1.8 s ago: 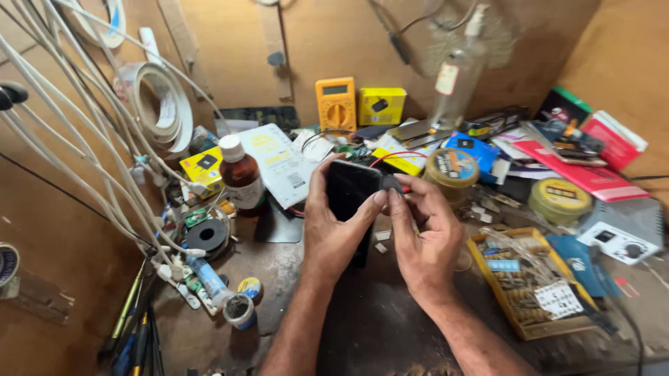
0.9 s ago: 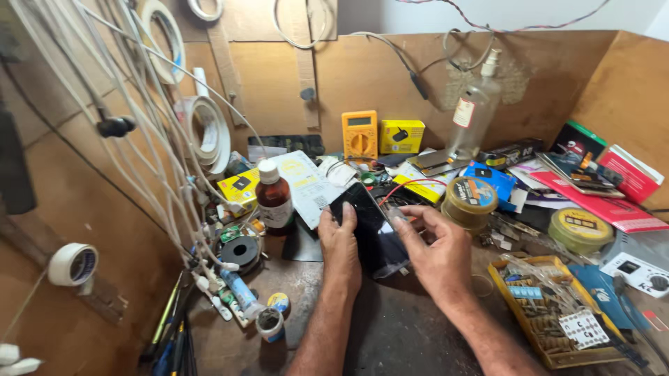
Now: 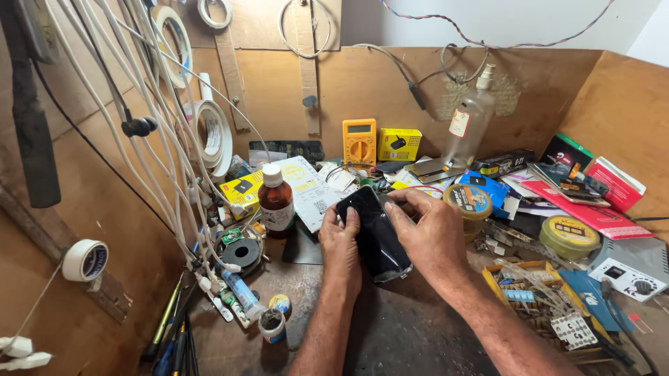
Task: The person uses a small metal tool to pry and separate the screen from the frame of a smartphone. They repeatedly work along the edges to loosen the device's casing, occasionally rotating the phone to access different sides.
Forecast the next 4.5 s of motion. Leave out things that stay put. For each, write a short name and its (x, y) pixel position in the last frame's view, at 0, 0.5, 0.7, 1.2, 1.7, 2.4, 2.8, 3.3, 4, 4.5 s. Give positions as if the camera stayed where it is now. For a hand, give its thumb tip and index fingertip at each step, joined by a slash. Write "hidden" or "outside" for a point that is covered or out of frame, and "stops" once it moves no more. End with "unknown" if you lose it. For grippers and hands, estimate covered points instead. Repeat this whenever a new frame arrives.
small metal pry blade: (388, 202) (391, 194) (395, 195) (399, 194) (398, 192) (395, 194) (411, 206) (409, 207) (415, 231) (431, 242)
left hand: (354, 208)/(354, 199) (361, 207)/(359, 195) (366, 210)/(365, 198) (370, 212)/(367, 197) (371, 213)/(369, 199) (353, 204)/(346, 187) (407, 223)/(360, 186) (405, 228)/(367, 194) stops
right hand: (388, 207)/(390, 195) (391, 197)/(395, 193) (394, 195)/(397, 191) (400, 197)/(402, 195) (405, 196)/(407, 188) (395, 197)/(403, 196) (412, 205)/(417, 208) (412, 205)/(417, 206) (410, 213)/(411, 218) (422, 210)/(421, 212)

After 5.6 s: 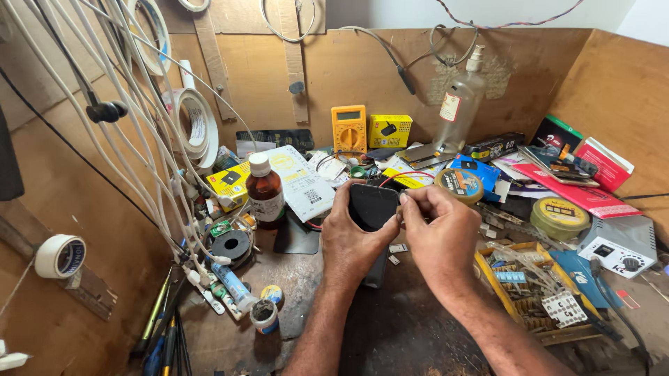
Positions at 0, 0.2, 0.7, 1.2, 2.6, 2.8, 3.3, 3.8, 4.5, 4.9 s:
small metal pry blade: (402, 196) (401, 196) (398, 191) (395, 188) (404, 185) (408, 197) (411, 211) (408, 213) stops
left hand: (403, 214)/(360, 181) (402, 215)/(360, 182) (400, 212)/(357, 180) (397, 214)/(353, 180) (391, 213)/(352, 174) (388, 222)/(357, 168) (381, 244)/(364, 192) (383, 244)/(369, 188) stops
right hand: (404, 197)/(404, 197) (402, 197)/(405, 198) (399, 195)/(402, 199) (397, 193)/(399, 193) (405, 189)/(403, 184) (412, 202)/(410, 191) (412, 214)/(411, 206) (409, 220)/(408, 207) stops

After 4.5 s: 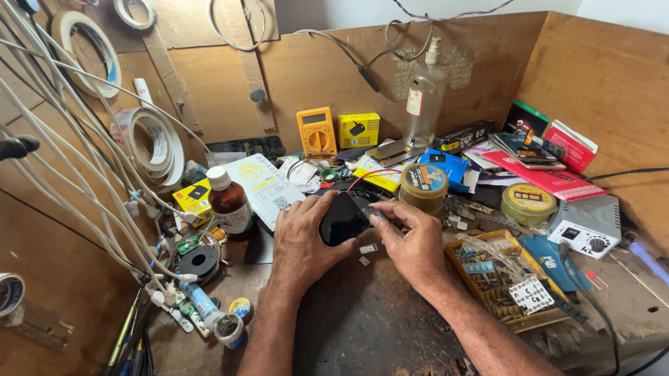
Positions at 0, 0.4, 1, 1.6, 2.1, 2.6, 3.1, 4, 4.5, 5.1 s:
black smartphone: (342, 219) (343, 221) (342, 223) (344, 223) (341, 221) (342, 222) (346, 227) (349, 233) (337, 222) (351, 204)
small metal pry blade: (371, 213) (372, 215) (371, 217) (371, 216) (367, 206) (364, 204) (362, 202) (392, 223) (385, 216) (404, 209)
left hand: (352, 246)/(332, 191) (351, 248)/(335, 193) (349, 247)/(334, 195) (351, 246)/(337, 193) (351, 247)/(333, 192) (351, 248)/(334, 194) (353, 251)/(339, 197) (354, 259)/(345, 205) (348, 248)/(332, 192) (311, 206)/(323, 227)
right hand: (374, 219)/(371, 207) (372, 220)/(372, 209) (372, 222)/(371, 210) (373, 223)/(370, 217) (367, 210)/(365, 206) (363, 206)/(363, 201) (362, 200)/(361, 197) (369, 208)/(370, 208) (363, 218)/(370, 217) (376, 206)/(383, 202)

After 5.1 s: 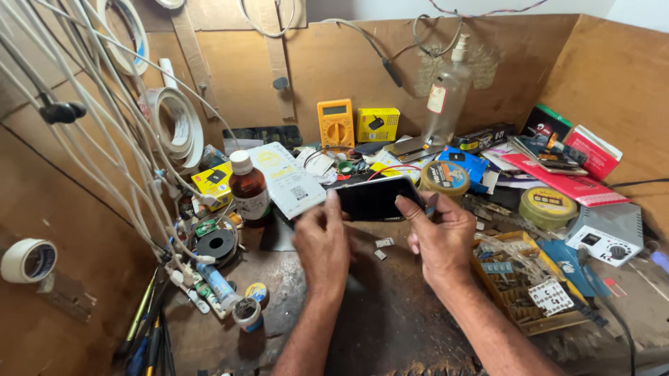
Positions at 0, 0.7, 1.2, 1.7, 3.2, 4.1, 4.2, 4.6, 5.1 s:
black smartphone: (374, 200) (342, 204) (339, 205) (339, 206) (343, 203) stops
small metal pry blade: (430, 208) (410, 211) (382, 211) (380, 214) (384, 212) (371, 188) (363, 186) (348, 183) (345, 180)
left hand: (335, 199)/(343, 221) (328, 175)/(326, 179) (330, 178)/(297, 178) (333, 178)/(300, 178) (365, 199)/(305, 172) (366, 205)/(306, 173) stops
right hand: (401, 203)/(408, 200) (386, 209)/(390, 203) (386, 215)/(384, 207) (382, 220)/(381, 210) (388, 216)/(388, 208) (377, 193)/(373, 184) (366, 189)/(363, 180) (354, 189)/(353, 176) (351, 192)/(347, 178)

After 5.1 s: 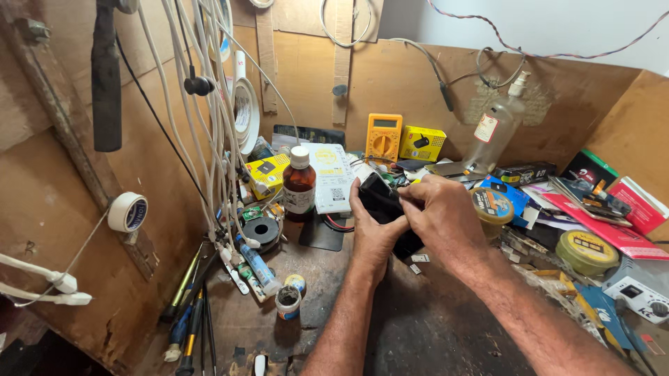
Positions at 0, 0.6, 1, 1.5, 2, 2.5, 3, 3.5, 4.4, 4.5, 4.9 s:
black smartphone: (389, 212) (390, 214) (390, 215) (394, 214) (397, 213) (396, 213) (398, 219) (401, 222) stops
small metal pry blade: (399, 191) (403, 190) (401, 191) (433, 225) (411, 200) (401, 184) (412, 193) (412, 192) (429, 212) (428, 212) (408, 190)
left hand: (416, 215)/(358, 181) (419, 216)/(362, 182) (419, 215)/(361, 180) (419, 219)/(363, 180) (422, 222)/(366, 178) (424, 218)/(366, 177) (431, 225)/(373, 186) (434, 230)/(374, 192) stops
right hand: (404, 203)/(401, 189) (405, 202)/(403, 193) (403, 205)/(402, 197) (408, 197)/(411, 191) (408, 191)/(410, 180) (406, 189)/(408, 177) (409, 199)/(413, 193) (416, 197)/(414, 188) stops

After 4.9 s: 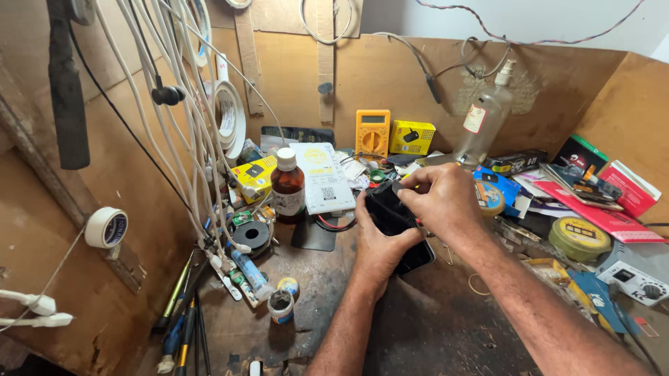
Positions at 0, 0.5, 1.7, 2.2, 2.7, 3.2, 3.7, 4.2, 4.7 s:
black smartphone: (396, 223) (398, 223) (392, 220) (384, 217) (394, 223) (398, 225) (396, 223) (392, 221) (389, 212)
small metal pry blade: (398, 188) (410, 204) (400, 188) (401, 184) (403, 181) (401, 182) (394, 173) (401, 172) (431, 253)
left hand: (422, 232)/(367, 188) (426, 231)/(365, 189) (429, 226)/(365, 192) (427, 222)/(362, 191) (423, 228)/(361, 193) (424, 231)/(378, 196) (423, 227)/(381, 194) (413, 229)/(385, 192) (390, 217)/(387, 204)
right hand: (403, 193)/(405, 185) (405, 189)/(409, 181) (400, 188)/(398, 184) (399, 194)/(398, 191) (402, 180)/(400, 173) (406, 183)/(405, 175) (405, 173)/(399, 170) (409, 176)/(410, 174) (435, 249)/(442, 242)

